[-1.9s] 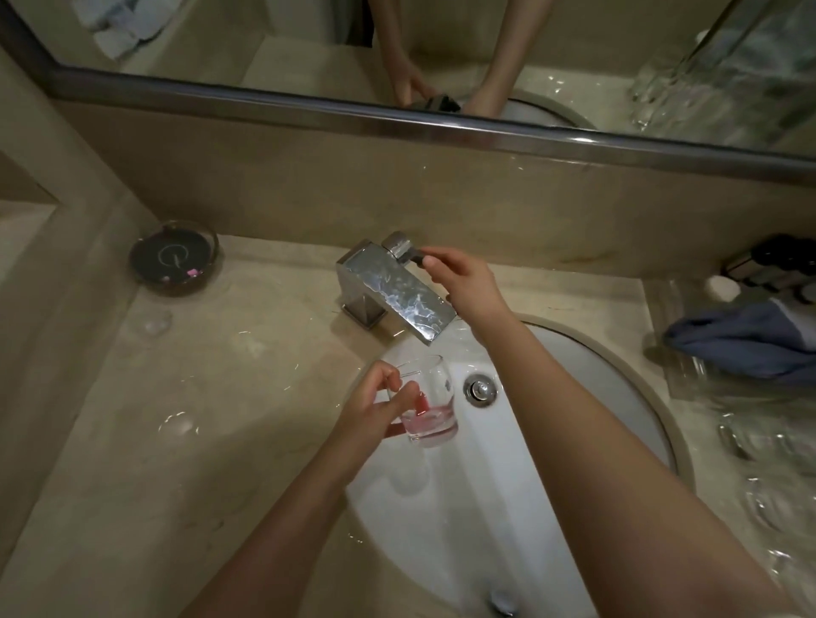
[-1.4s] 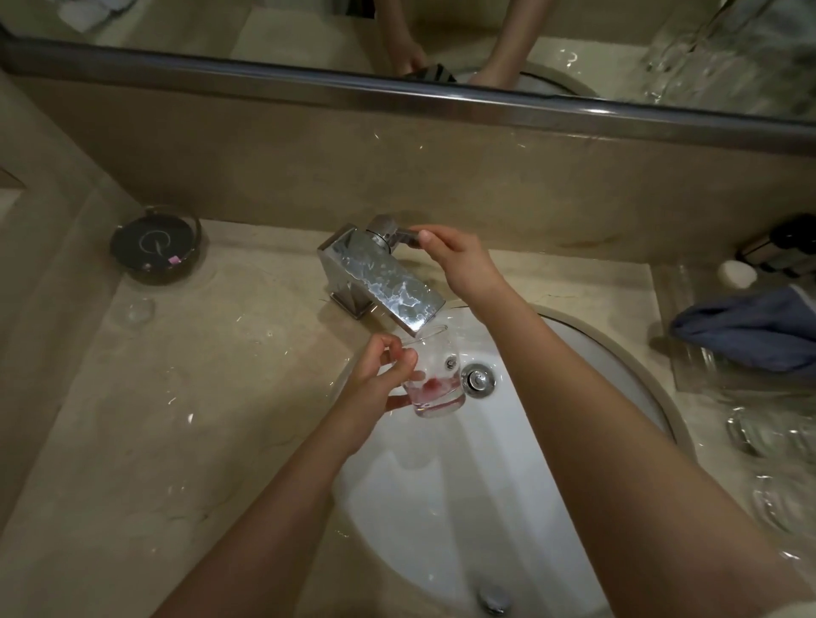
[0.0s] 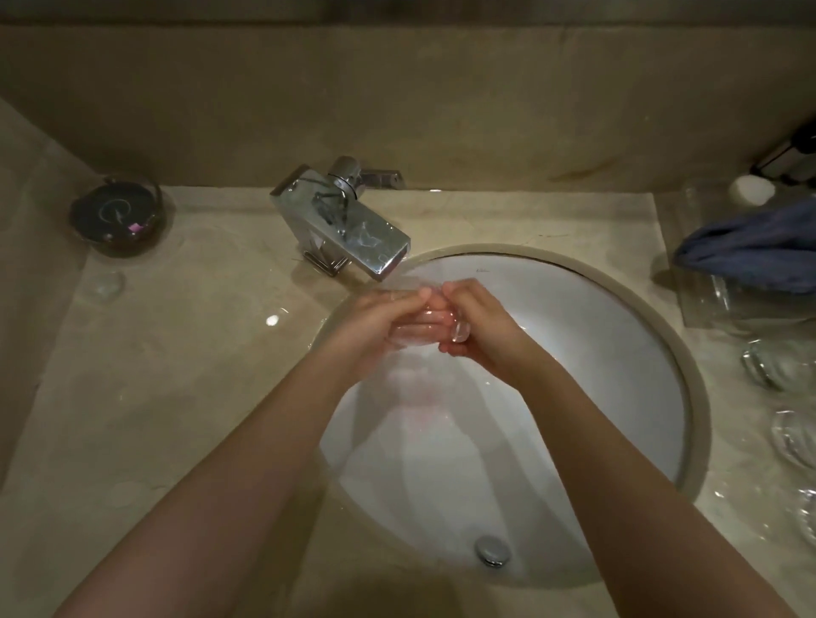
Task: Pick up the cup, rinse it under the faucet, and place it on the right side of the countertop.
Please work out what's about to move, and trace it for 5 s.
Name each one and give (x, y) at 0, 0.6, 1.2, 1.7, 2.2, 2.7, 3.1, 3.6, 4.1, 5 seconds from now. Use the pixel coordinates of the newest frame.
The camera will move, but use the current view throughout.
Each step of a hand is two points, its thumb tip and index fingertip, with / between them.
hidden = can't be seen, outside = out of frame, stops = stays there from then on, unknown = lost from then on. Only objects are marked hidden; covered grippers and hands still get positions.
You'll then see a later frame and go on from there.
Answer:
clear glass tumbler: (425, 321) (413, 311) (402, 305) (400, 292) (389, 296) (402, 311) (410, 310) (404, 322) (410, 321) (404, 311)
left hand: (441, 298)/(451, 302) (424, 287)/(441, 305) (430, 336)/(427, 330) (427, 299)/(415, 309) (415, 282)/(423, 284) (426, 288)/(439, 287) (429, 293)/(403, 304) (418, 277)/(387, 302) (425, 285)/(410, 283) (386, 272)/(397, 263)
right hand: (442, 283)/(435, 300) (445, 289)/(431, 294) (426, 290)/(406, 316) (423, 277)/(403, 300) (419, 263)/(407, 278) (425, 281)/(417, 285) (420, 288)/(390, 311) (424, 288)/(422, 301) (439, 282)/(388, 309) (414, 270)/(379, 288)

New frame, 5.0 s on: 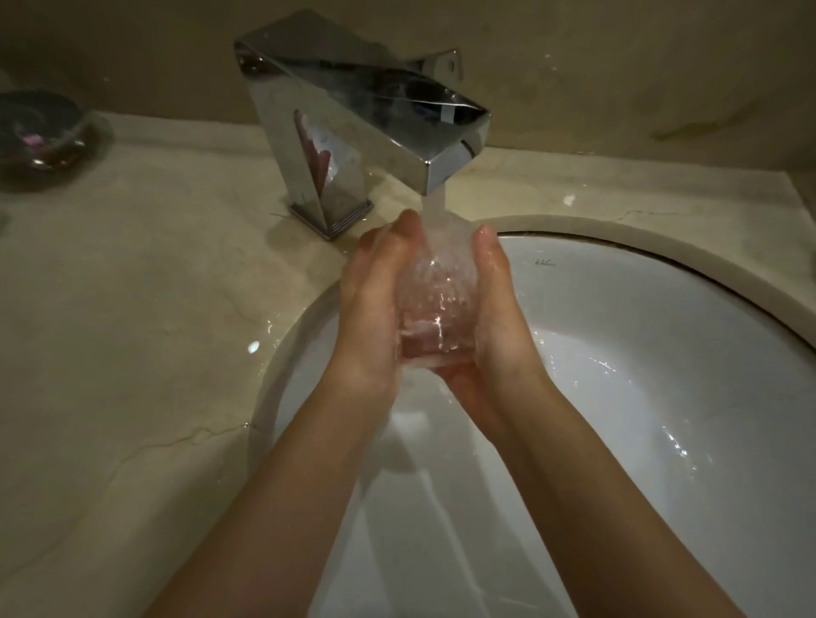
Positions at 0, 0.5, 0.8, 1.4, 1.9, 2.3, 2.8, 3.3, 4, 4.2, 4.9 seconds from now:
clear glass tumbler: (439, 296) (436, 293) (446, 291) (465, 295) (451, 311) (460, 316) (454, 322) (499, 373) (663, 437) outside hidden
chrome faucet lever: (435, 64) (435, 64) (435, 64) (435, 64) (435, 64) (435, 64) (424, 72) (418, 68) stops
left hand: (424, 211)/(429, 231) (428, 205)/(436, 231) (439, 210)/(438, 226) (480, 232)/(453, 234) (495, 277)/(477, 253) (507, 281)/(467, 251) (506, 291)/(462, 257) (477, 304)/(534, 359) (693, 320)/(736, 332) unknown
right hand: (468, 219)/(401, 259) (434, 216)/(400, 262) (460, 198)/(415, 254) (501, 229)/(421, 255) (501, 244)/(470, 266) (506, 82)/(482, 75) (447, 78)/(440, 56) (499, 305)/(479, 359) outside/(688, 327) unknown

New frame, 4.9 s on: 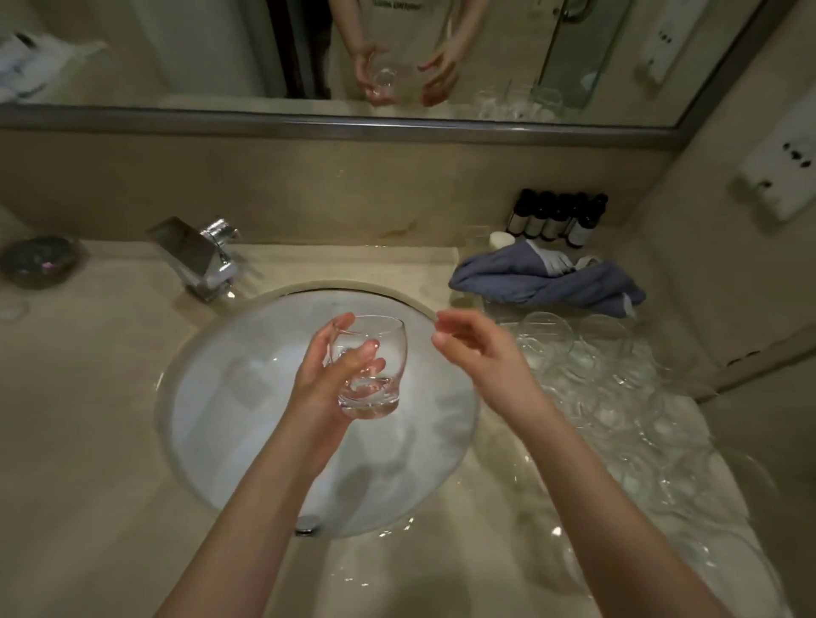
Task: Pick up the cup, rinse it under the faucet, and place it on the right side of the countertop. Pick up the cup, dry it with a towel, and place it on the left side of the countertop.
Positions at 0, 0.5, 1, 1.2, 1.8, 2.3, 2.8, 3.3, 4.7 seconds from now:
clear glass tumbler: (369, 367) (402, 336) (394, 335) (377, 333) (246, 290) (73, 373) (80, 469) (56, 493) (31, 473)
blue-gray towel: (546, 280) (554, 290) (551, 295) (539, 286) (392, 269) (278, 396) (311, 452) (309, 447) (311, 431)
left hand: (380, 351)/(364, 315) (415, 324)/(391, 293) (400, 321)/(381, 294) (382, 320)/(362, 289) (232, 268)/(234, 234) (78, 355)/(99, 288) outside/(126, 364) outside/(126, 379) outside/(102, 373)
right hand: (430, 337)/(432, 317) (470, 290)/(463, 258) (475, 277)/(457, 261) (469, 261)/(455, 245) (359, 184)/(353, 123) (104, 318)/(71, 276) (211, 363)/(171, 355) (234, 350)/(196, 337) (248, 325)/(214, 305)

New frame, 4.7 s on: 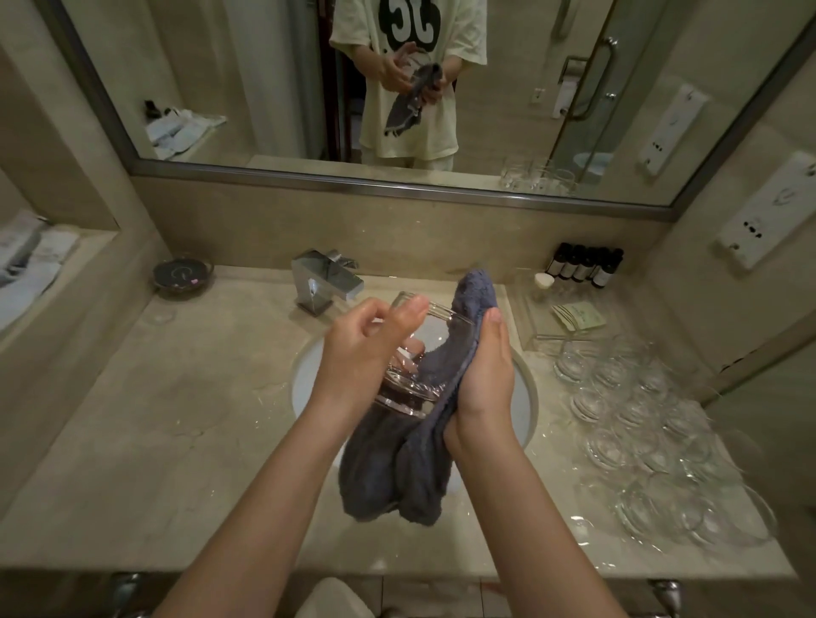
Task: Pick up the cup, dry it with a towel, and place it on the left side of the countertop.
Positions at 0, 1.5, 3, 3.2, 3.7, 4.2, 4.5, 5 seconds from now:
clear glass tumbler: (421, 357) (399, 363) (380, 384) (387, 370) (405, 349) (390, 348) (375, 340) (368, 344)
blue-gray towel: (416, 414) (457, 367) (482, 424) (472, 428) (463, 453) (435, 451) (390, 439) (391, 439)
left hand: (424, 297)/(417, 322) (427, 337)/(418, 285) (410, 350)/(415, 337) (387, 311)/(401, 335) (402, 323)/(396, 314) (390, 320)/(392, 313) (384, 296)/(373, 308) (376, 294)/(361, 310)
right hand: (482, 303)/(460, 293) (460, 287)/(456, 286) (404, 408)/(394, 380) (407, 399)/(401, 374) (418, 366)/(395, 357) (394, 349)/(378, 361) (371, 359)/(357, 344) (358, 367)/(347, 350)

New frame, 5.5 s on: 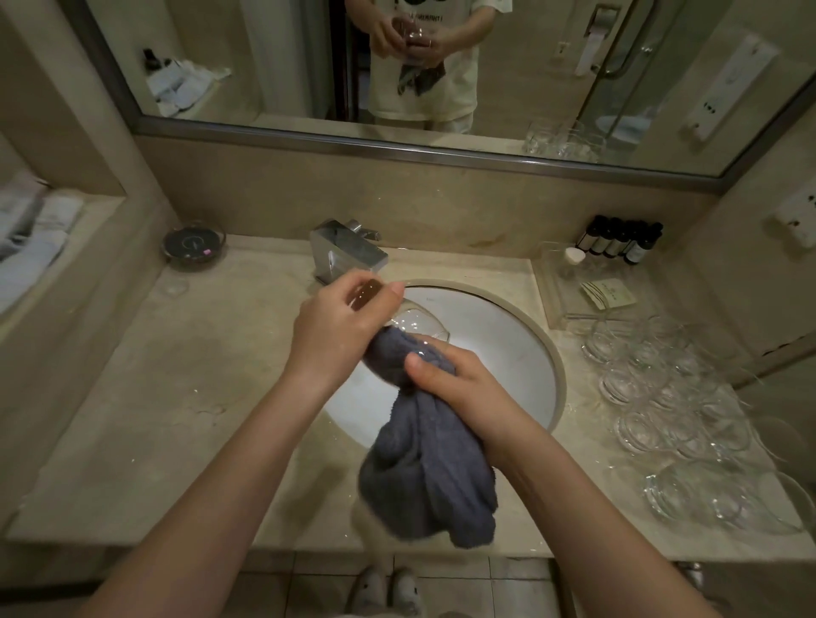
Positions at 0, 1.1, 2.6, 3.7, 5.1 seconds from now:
clear glass tumbler: (400, 335) (403, 351) (391, 391) (384, 448) (180, 321)
blue-gray towel: (427, 446) (463, 470) (480, 492) (485, 521) (251, 400)
left hand: (398, 280)/(390, 294) (405, 327)/(397, 307) (383, 358)/(379, 342) (416, 459)/(421, 421) (196, 333)/(166, 290)
right hand: (399, 357)/(381, 342) (426, 361)/(401, 362) (409, 413)/(387, 400) (427, 452)/(398, 440) (243, 342)/(249, 324)

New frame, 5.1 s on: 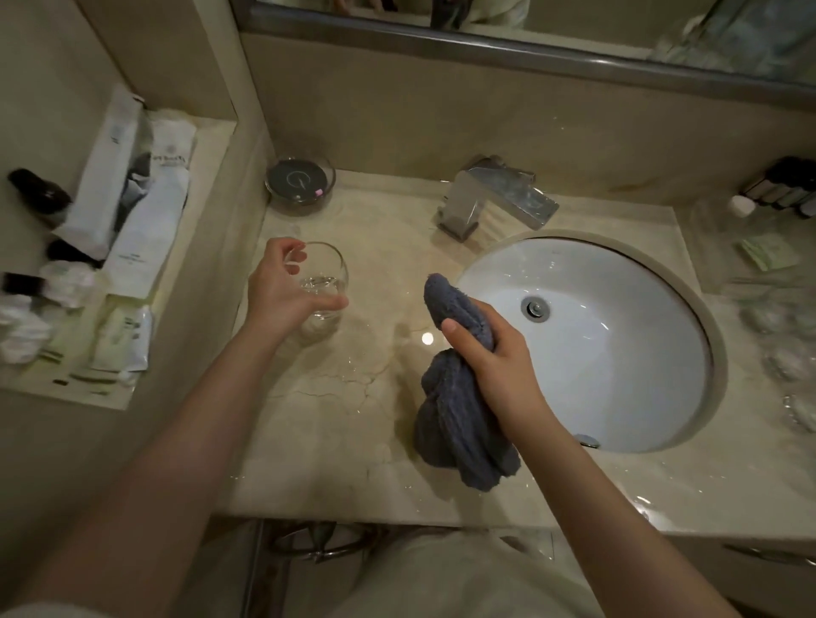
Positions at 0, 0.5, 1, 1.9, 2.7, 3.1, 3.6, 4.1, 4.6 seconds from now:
clear glass tumbler: (318, 280) (303, 272) (311, 268) (317, 268) (317, 268) hidden hidden hidden hidden
blue-gray towel: (462, 389) (433, 381) (425, 383) (443, 391) (780, 470) outside outside outside outside
left hand: (346, 297)/(302, 244) (332, 288)/(290, 239) (339, 291)/(298, 238) (363, 273)/(329, 216) (682, 371)/(662, 323) outside outside outside outside
right hand: (444, 321)/(444, 297) (419, 309)/(418, 286) (414, 308)/(412, 292) (443, 313)/(442, 299) (805, 395)/(804, 382) outside outside outside outside

